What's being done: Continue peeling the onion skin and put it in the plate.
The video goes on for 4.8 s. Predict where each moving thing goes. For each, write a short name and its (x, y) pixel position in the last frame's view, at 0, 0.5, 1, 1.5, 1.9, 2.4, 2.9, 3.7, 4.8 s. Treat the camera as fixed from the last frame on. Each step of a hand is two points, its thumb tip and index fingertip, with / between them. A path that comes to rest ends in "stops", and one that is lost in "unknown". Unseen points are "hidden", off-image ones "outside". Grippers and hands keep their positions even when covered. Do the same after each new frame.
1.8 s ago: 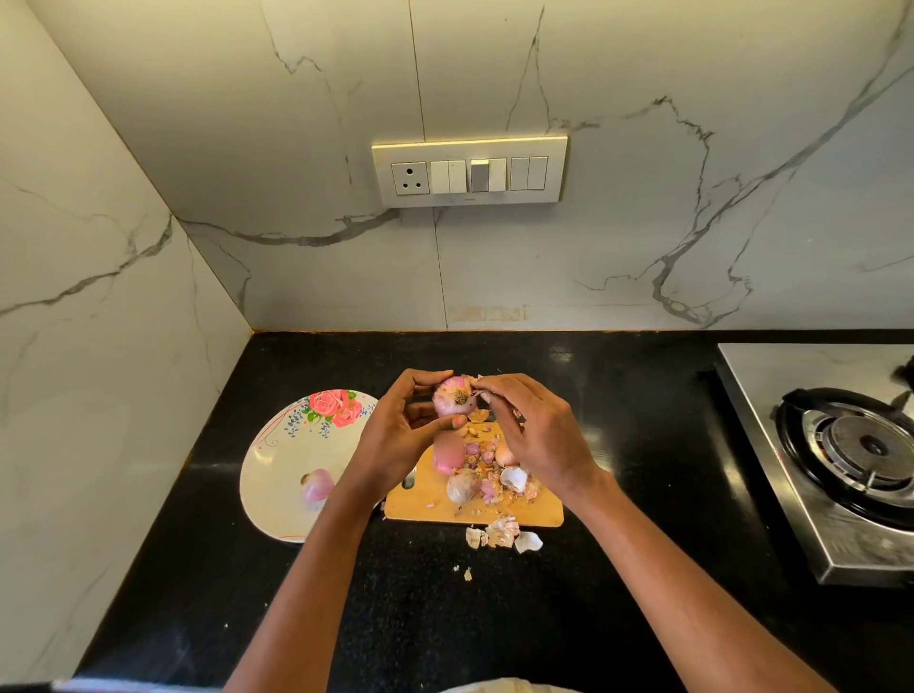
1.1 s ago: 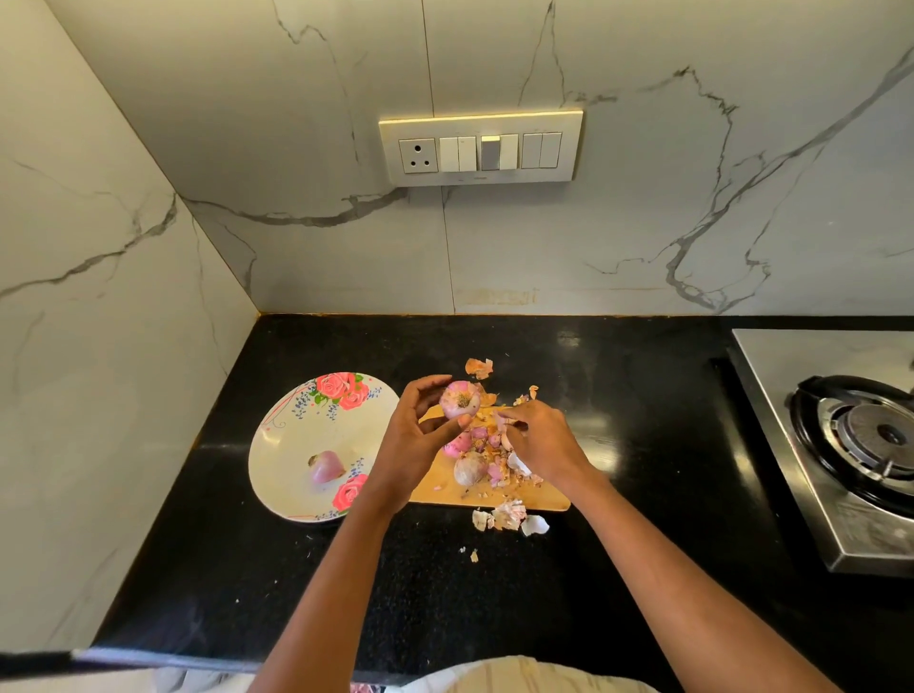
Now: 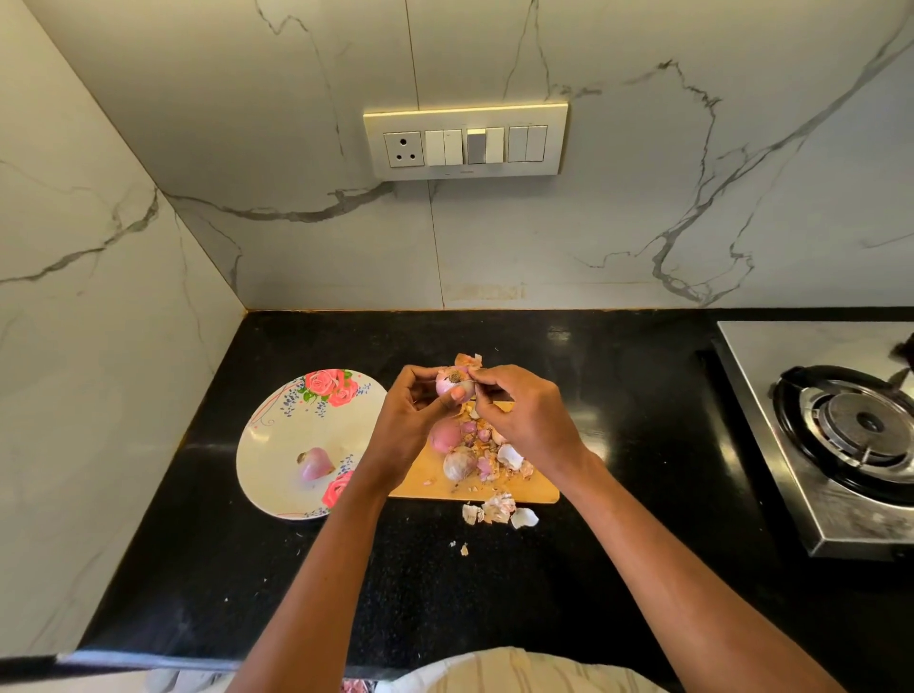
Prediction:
left hand: (464, 390)/(448, 374) (468, 392)/(459, 375) (471, 379)/(455, 360) (465, 397)/(458, 375) (468, 406)/(455, 382) (463, 413)/(449, 377) (464, 400)/(448, 367) (451, 389)/(441, 366) (446, 377)/(445, 365)
right hand: (477, 397)/(476, 371) (491, 388)/(495, 372) (480, 385)/(473, 353) (480, 391)/(475, 364) (493, 378)/(491, 358) (495, 443)/(475, 421) (470, 382)/(468, 364) (480, 381)/(478, 365) (462, 375)/(455, 351)

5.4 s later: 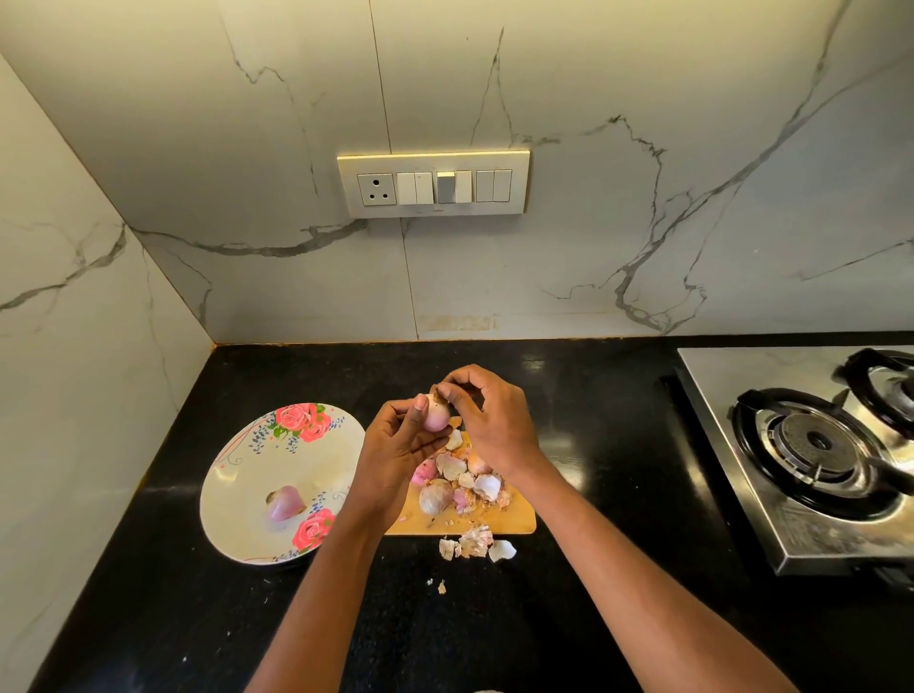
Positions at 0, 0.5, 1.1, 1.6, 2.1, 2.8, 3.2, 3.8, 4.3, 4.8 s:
pink onion: (434, 413) (425, 409) (423, 415) (420, 412) (427, 418) (428, 412) (413, 407) (421, 410) (416, 407) (426, 412)
left hand: (421, 403)/(432, 402) (414, 403)/(422, 397) (416, 401)/(425, 402) (411, 406)/(416, 396) (421, 411)/(422, 398) (417, 404)/(427, 400) (396, 393)/(418, 398) (409, 399)/(423, 401) (401, 403)/(413, 396) (414, 404)/(422, 398)
right hand: (445, 386)/(444, 384) (447, 387)/(442, 382) (440, 410)/(435, 399) (458, 396)/(454, 387) (444, 402)/(442, 393) (446, 396)/(445, 391) (437, 403)/(435, 386) (444, 403)/(442, 393) (450, 407)/(441, 382) (441, 399)/(443, 392)

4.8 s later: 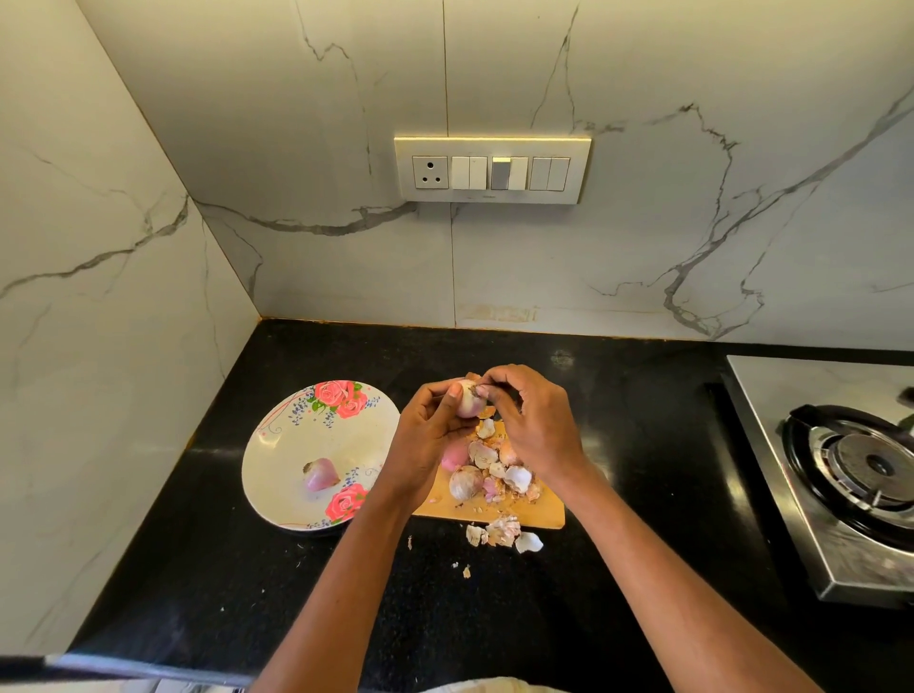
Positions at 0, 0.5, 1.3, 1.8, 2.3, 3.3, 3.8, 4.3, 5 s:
pink onion: (468, 399) (467, 391) (460, 386) (470, 389) (474, 381) (478, 381) (477, 385) (477, 377) (473, 386)
left hand: (458, 390)/(465, 384) (465, 391)/(458, 371) (457, 387)/(451, 374) (456, 381)/(456, 378) (460, 374)/(463, 368) (472, 382)/(470, 367) (483, 399)/(461, 367) (470, 391)/(464, 359) (475, 398)/(463, 368)
right hand: (485, 387)/(486, 380) (487, 385)/(482, 372) (491, 392)/(487, 369) (483, 384)/(479, 368) (489, 378)/(487, 363) (527, 365)/(519, 363) (495, 389)/(489, 373) (492, 376)/(487, 357) (495, 381)/(494, 370)

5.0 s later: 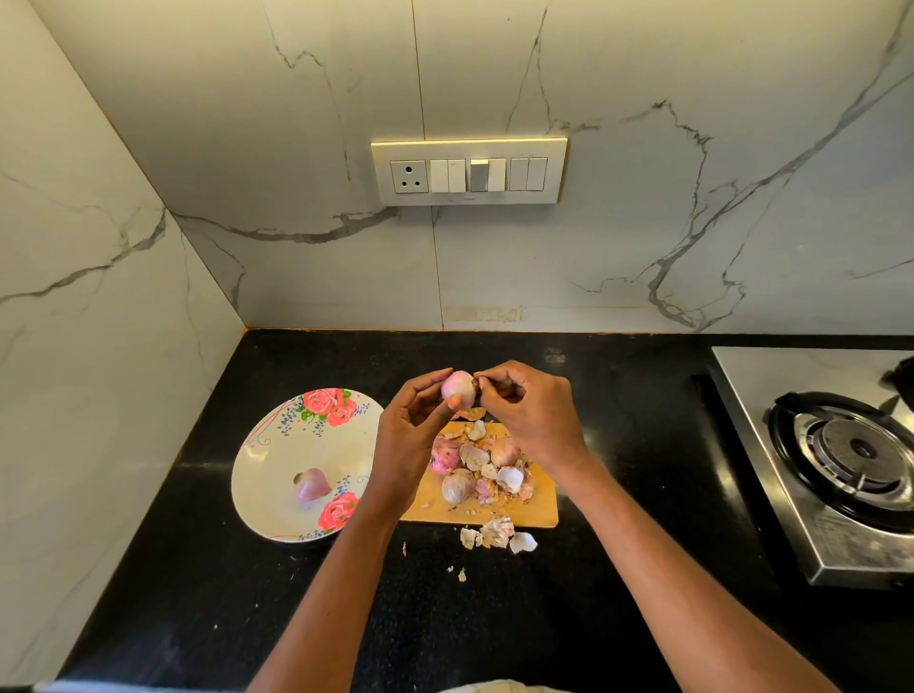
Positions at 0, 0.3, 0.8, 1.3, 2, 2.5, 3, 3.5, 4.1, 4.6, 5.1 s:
pink onion: (458, 390) (455, 389) (452, 393) (454, 394) (439, 393) (450, 396) (361, 429) (337, 470) (350, 474) stops
left hand: (460, 402)/(448, 372) (456, 400)/(444, 372) (436, 399)/(447, 380) (432, 389)/(454, 380) (428, 389)/(441, 386) (435, 386)/(447, 395) (304, 451)/(303, 441) (281, 527)/(268, 507) (332, 474)/(325, 453) (445, 453)/(444, 438) (452, 441)/(453, 430)
right hand: (480, 384)/(479, 373) (486, 380)/(485, 374) (501, 369)/(491, 378) (480, 387)/(472, 381) (476, 400)/(462, 379) (449, 418)/(453, 378) (357, 443)/(356, 412) (336, 481)/(335, 455) (367, 459)/(366, 428) (503, 462)/(492, 435) (494, 455)/(502, 434)

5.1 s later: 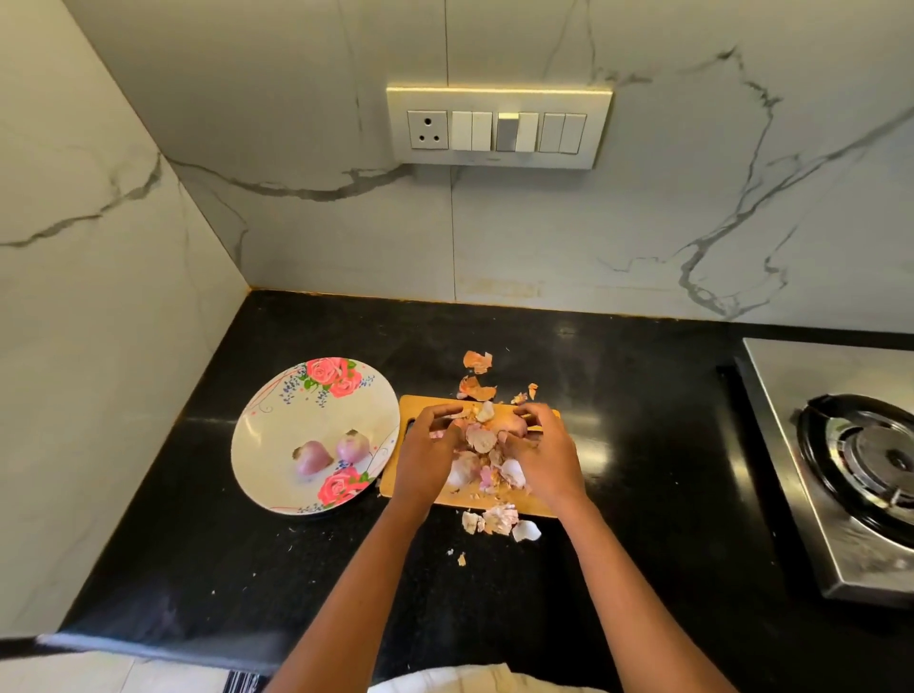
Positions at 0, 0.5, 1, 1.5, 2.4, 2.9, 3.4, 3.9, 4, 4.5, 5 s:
onion with orange-brown skin: (510, 426) (475, 375) (457, 383) (465, 396) (475, 402) (453, 406) (451, 395) (465, 394) (467, 395) (466, 385) (460, 391)
left hand: (457, 416)/(459, 405) (464, 380)/(464, 365) (449, 374)/(452, 368) (459, 385)/(456, 380) (482, 403)/(470, 380) (459, 402)/(456, 384) (452, 387)/(456, 374) (453, 397)/(460, 379) (458, 392)/(462, 382) (463, 384)/(464, 364) (457, 393)/(455, 374)
right hand: (500, 432)/(510, 411) (481, 373)/(480, 368) (521, 376)/(514, 385) (472, 393)/(470, 372) (509, 372)/(498, 374) (502, 415)/(508, 393) (502, 395)/(498, 391) (469, 410)/(474, 378) (470, 412)/(475, 381) (477, 384)/(479, 365) (486, 378)/(482, 369)

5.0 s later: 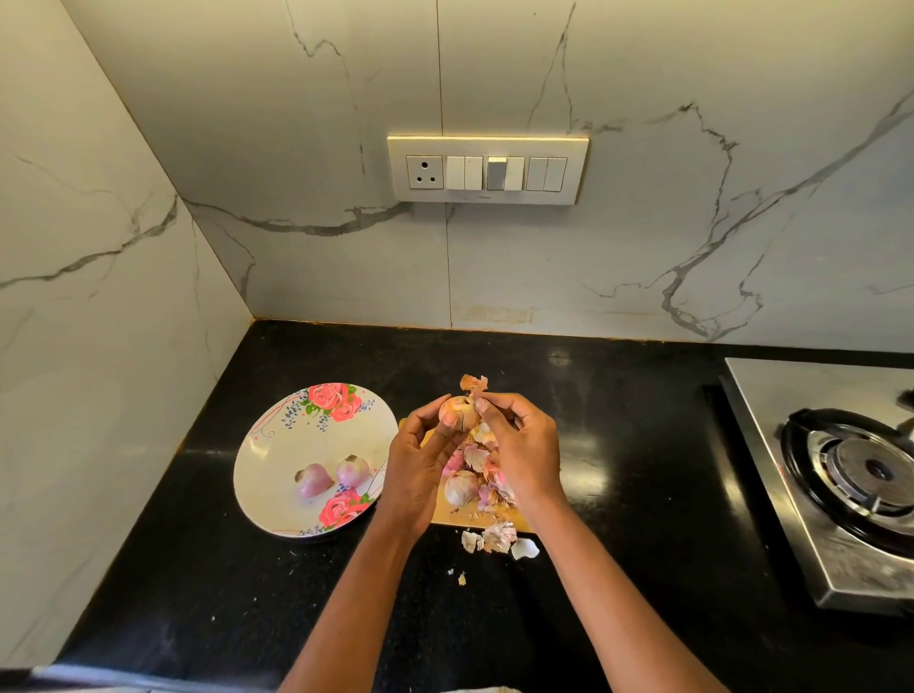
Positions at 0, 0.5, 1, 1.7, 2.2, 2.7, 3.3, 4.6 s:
right hand: (482, 402)/(479, 394) (479, 410)/(476, 408) (464, 430)/(469, 391) (483, 423)/(481, 405) (480, 408)/(475, 392) (475, 408)/(473, 380) (479, 402)/(479, 394) (505, 397)/(498, 390)

